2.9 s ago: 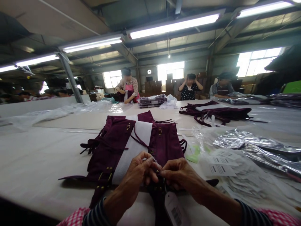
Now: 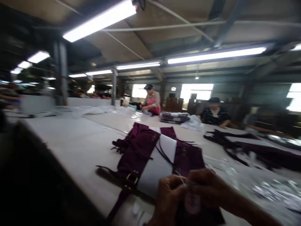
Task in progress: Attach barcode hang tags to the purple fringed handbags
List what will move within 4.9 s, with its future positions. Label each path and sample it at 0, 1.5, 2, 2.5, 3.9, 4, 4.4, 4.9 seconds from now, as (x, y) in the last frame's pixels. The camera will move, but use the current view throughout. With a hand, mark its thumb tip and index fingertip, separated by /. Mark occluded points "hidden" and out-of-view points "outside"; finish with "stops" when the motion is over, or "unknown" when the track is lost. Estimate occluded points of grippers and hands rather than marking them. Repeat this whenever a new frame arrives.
pale pink hang tag with string: (192, 202) (213, 220) hidden hidden hidden hidden hidden hidden
left hand: (194, 186)/(192, 185) (213, 216)/(220, 216) unknown

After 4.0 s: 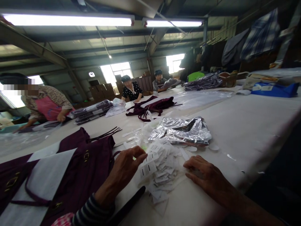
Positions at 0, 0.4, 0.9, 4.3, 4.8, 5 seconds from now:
left hand: (148, 157)/(147, 159) (145, 170)/(147, 171) (147, 173)/(156, 172) unknown
right hand: (189, 173)/(186, 172) (189, 172)/(185, 172) (190, 172)/(186, 172) outside outside outside

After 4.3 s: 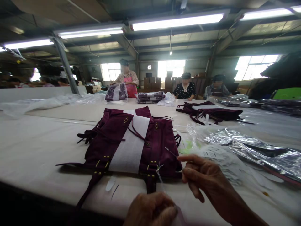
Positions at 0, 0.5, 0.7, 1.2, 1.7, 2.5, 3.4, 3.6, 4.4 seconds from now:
white barcode tag: hidden hidden hidden hidden hidden (183, 180) (173, 168) (170, 169) (169, 176)
thin plastic tag fastener: (172, 153) (170, 173) (167, 172) (160, 170) (157, 171) (163, 162) (167, 152) (164, 149) (160, 151)
right hand: (184, 167)/(179, 164) (181, 179)/(187, 185) (175, 179)/(180, 183) (165, 174)/(168, 178) (158, 174)/(163, 179) (167, 165)/(167, 164) (171, 152)/(172, 156) (167, 148)/(169, 152) (161, 150)/(163, 153)

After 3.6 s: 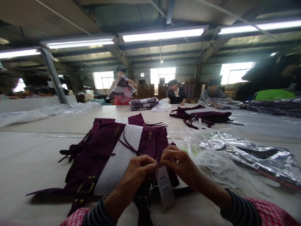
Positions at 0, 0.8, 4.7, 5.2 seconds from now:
purple fringed handbag with white paper band: (121, 158) (121, 158) (125, 135) (194, 96)
white barcode tag: (165, 186) (168, 196) hidden (204, 111)
left hand: (161, 164)/(157, 168) (155, 168)/(155, 172) unknown
right hand: (161, 162)/(163, 166) (154, 165)/(157, 168) (166, 144)/(162, 138) (217, 91)/(219, 89)

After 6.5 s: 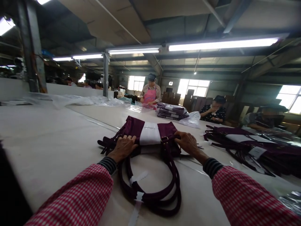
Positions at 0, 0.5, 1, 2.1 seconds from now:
purple fringed handbag with white paper band: (150, 133) (148, 133) (158, 183) (161, 171)
left hand: (137, 145)/(135, 140) (129, 128)/(129, 127) outside/(128, 207) outside
right hand: (176, 138)/(174, 135) (185, 127)/(183, 127) outside unknown

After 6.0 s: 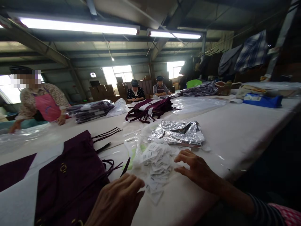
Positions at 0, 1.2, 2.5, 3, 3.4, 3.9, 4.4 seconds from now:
thin plastic tag fastener: hidden hidden hidden hidden outside outside (99, 220)
left hand: (143, 183)/(147, 186) (164, 178)/(166, 184) (138, 170)/(134, 180) (122, 222)/outside unknown
right hand: (176, 168)/(176, 166) (175, 163)/(177, 166) (186, 166)/(188, 173) (142, 210)/(140, 209) outside (100, 224)/outside (108, 215)/(115, 216)

